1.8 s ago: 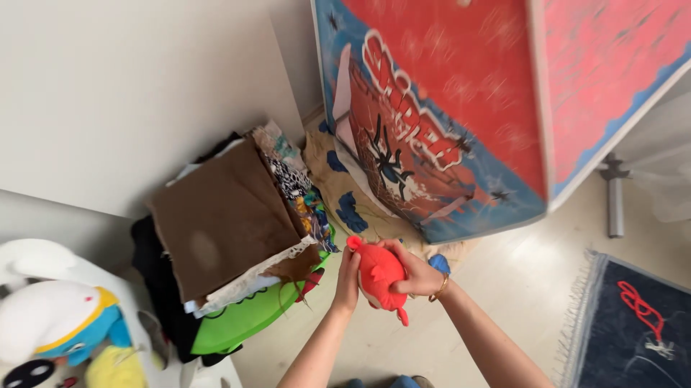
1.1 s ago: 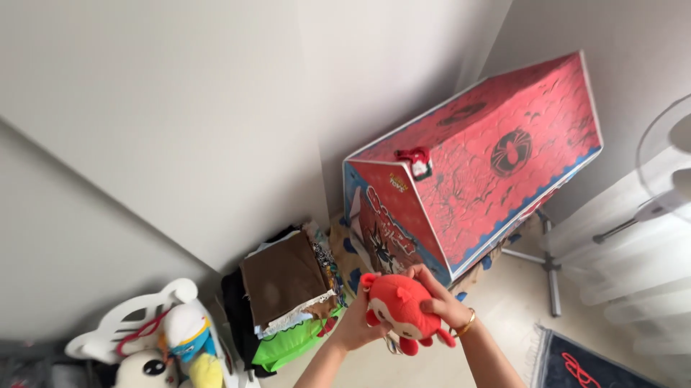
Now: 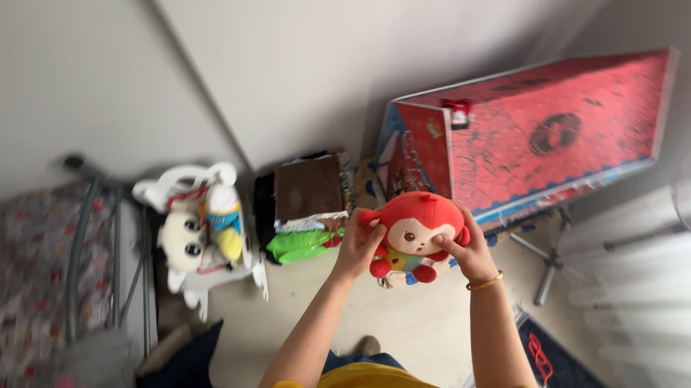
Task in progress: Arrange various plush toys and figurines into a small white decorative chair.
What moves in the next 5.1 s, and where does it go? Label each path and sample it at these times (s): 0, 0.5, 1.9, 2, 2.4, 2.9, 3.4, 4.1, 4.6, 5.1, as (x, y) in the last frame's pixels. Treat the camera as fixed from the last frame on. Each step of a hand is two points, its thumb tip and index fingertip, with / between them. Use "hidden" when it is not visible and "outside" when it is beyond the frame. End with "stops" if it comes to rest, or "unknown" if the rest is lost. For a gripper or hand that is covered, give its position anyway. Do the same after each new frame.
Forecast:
red monkey plush: (417, 232) (352, 249) (143, 240) (141, 237) (116, 232) (100, 232) (147, 221) (216, 228) (231, 238) (231, 244)
left hand: (383, 229)/(380, 218) (315, 259)/(314, 250) (111, 255)/(114, 246) (110, 250)/(113, 243) (84, 243)/(90, 233) (68, 241)/(77, 232) (119, 232)/(126, 226) (198, 234)/(201, 230) (221, 243)/(219, 237) (223, 247)/(219, 244)
right hand: (434, 237)/(444, 203) (371, 255)/(370, 212) (148, 242)/(158, 203) (144, 238)/(156, 200) (117, 235)/(131, 197) (98, 237)/(118, 197) (147, 221)/(159, 192) (220, 229)/(226, 212) (233, 238)/(236, 223) (233, 244)/(232, 227)

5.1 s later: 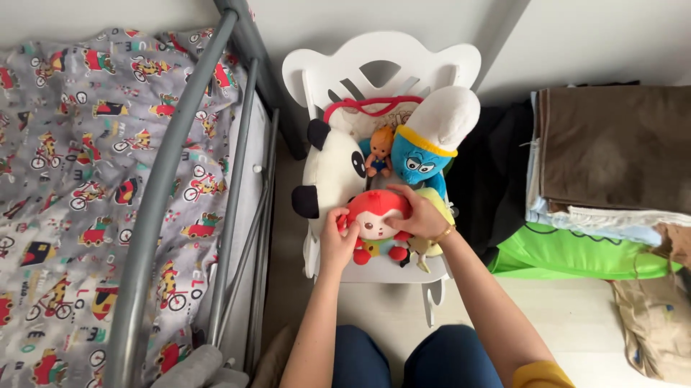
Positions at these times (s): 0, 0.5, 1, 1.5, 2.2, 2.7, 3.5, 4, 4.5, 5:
red monkey plush: (377, 221) (375, 230) (371, 236) (374, 235) (382, 210) (382, 193) (382, 197) (381, 197) (381, 199) (376, 187)
small orange-haired doll: (380, 151) (380, 151) (380, 151) (380, 151) (380, 151) (380, 151) (376, 147) (372, 146) (376, 142) (385, 221)
left hand: (355, 222)/(347, 212) (355, 225)/(347, 215) (332, 216)/(321, 214) (349, 214)/(340, 205) (370, 222)/(355, 193) (375, 199)/(359, 170) (382, 203)/(368, 164) (385, 202)/(369, 164) (384, 203)/(366, 166) (374, 203)/(366, 164)
right hand: (388, 224)/(390, 186) (385, 238)/(392, 200) (387, 239)/(382, 208) (391, 239)/(384, 204) (389, 211)/(393, 177) (390, 194)/(387, 160) (368, 158)/(368, 137) (375, 152)/(374, 132) (372, 148)/(378, 124) (386, 233)/(384, 195)

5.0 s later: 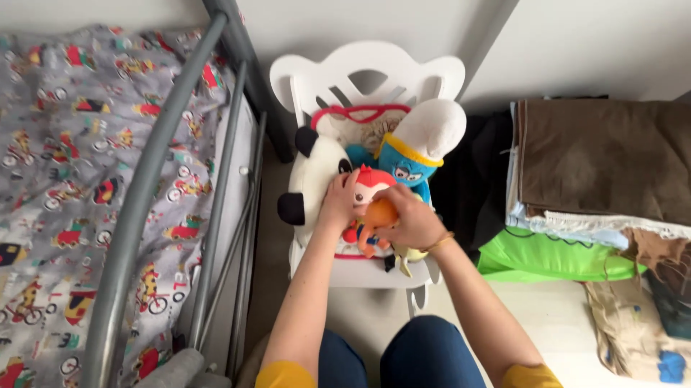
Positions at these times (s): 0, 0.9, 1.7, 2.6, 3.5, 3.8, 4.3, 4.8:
red monkey plush: (367, 192) (375, 194) (363, 198) (361, 205) (361, 207) (361, 205) (360, 206) (343, 198)
panda head plush: (318, 178) (318, 178) (325, 175) (323, 144) (323, 135) (326, 138) (329, 140) (323, 138)
small orange-haired doll: (377, 223) (364, 243) (358, 248) stops
left hand: (366, 207)/(357, 170) (363, 203)/(357, 176) (326, 196)/(300, 182) (301, 143)/(297, 116) (298, 135)/(255, 120) (305, 175)/(274, 144) (308, 170)/(279, 162) (300, 180)/(253, 165)
right hand: (378, 235)/(376, 197) (364, 257)/(369, 222) (364, 206)/(364, 174) (372, 207)/(370, 188) (373, 208)/(370, 187) (368, 217)/(368, 185) (371, 215)/(369, 187) (355, 200)/(346, 173)

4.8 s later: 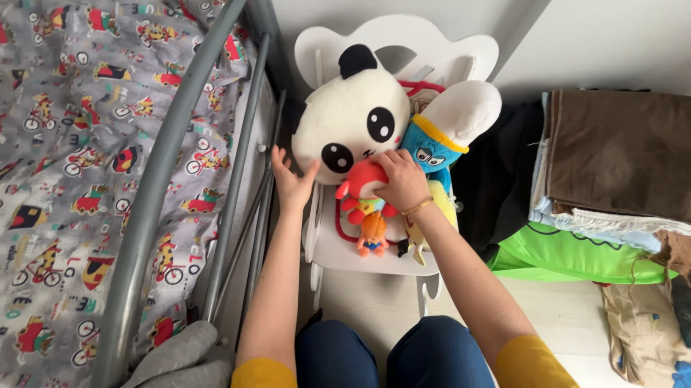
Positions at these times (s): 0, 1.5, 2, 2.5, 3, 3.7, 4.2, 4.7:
red monkey plush: (365, 186) (340, 198) (349, 205) (356, 203) (350, 211) (349, 208) (347, 208) (327, 210)
small orange-haired doll: (373, 233) (385, 208) (394, 196) (391, 196) (397, 180) (384, 177) (386, 184) (386, 184)
left hand: (321, 164)/(275, 146) (343, 204)/(323, 183) (347, 204)/(337, 182) (364, 212)/(343, 180) (355, 205)/(343, 188) (350, 202)/(334, 187) (351, 204)/(334, 185) (373, 203)/(368, 188)
right hand: (378, 190)/(371, 161) (375, 217)/(393, 190) (383, 206)/(404, 180) (379, 205)/(398, 180) (385, 183)/(408, 162) (374, 186)/(399, 157) (419, 202)/(439, 178) (423, 224)/(443, 194)

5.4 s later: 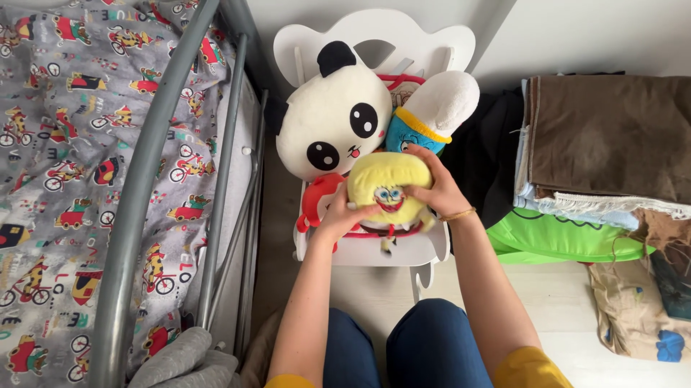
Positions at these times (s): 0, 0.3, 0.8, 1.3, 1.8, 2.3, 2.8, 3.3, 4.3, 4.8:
yellow SpongeBob plush: (389, 192) (374, 186) (367, 181) (367, 176) (368, 180) (359, 177) (370, 168) (373, 176) (380, 175) (379, 177)
left hand: (382, 212)/(365, 176) (366, 201)/(351, 171) (361, 197)/(344, 169) (358, 193)/(344, 162) (360, 196)/(344, 165) (352, 194)/(334, 163) (360, 183)/(338, 156) (355, 178)/(341, 163) (389, 179)/(382, 152) (385, 176)/(376, 150)
right hand: (405, 190)/(409, 149) (417, 167)/(409, 163) (409, 166)/(401, 163) (393, 162)/(384, 156) (395, 163)/(384, 155) (391, 184)/(402, 163) (427, 208)/(454, 177) (428, 214)/(456, 182) (416, 212)/(441, 184) (415, 217)/(445, 184)

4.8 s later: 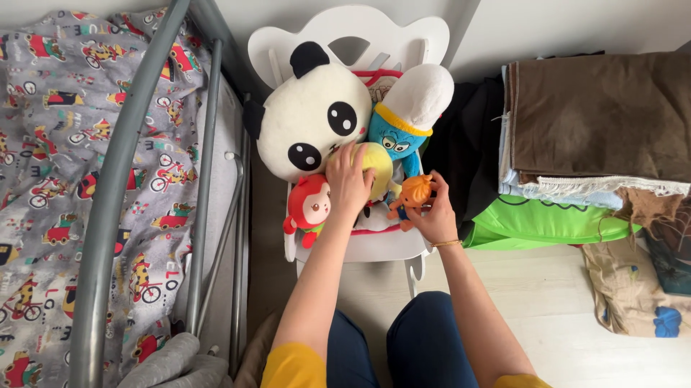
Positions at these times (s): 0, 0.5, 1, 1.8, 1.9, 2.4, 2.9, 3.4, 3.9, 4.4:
left hand: (374, 170)/(362, 145) (404, 228)/(392, 197) (406, 226)/(394, 197) (397, 225)/(386, 200) (397, 225)/(386, 201) (397, 225)/(386, 198) (398, 208)/(386, 185) (375, 171)/(362, 138) (365, 175)/(344, 150) (363, 173)/(341, 150)
right hand: (406, 209)/(433, 173) (399, 219)/(412, 183) (405, 219)/(412, 180) (416, 194)/(415, 171) (413, 191)/(411, 168) (408, 193)/(407, 169) (409, 190)/(411, 175) (391, 138)/(448, 102) (401, 128)/(441, 101) (399, 130)/(448, 112)

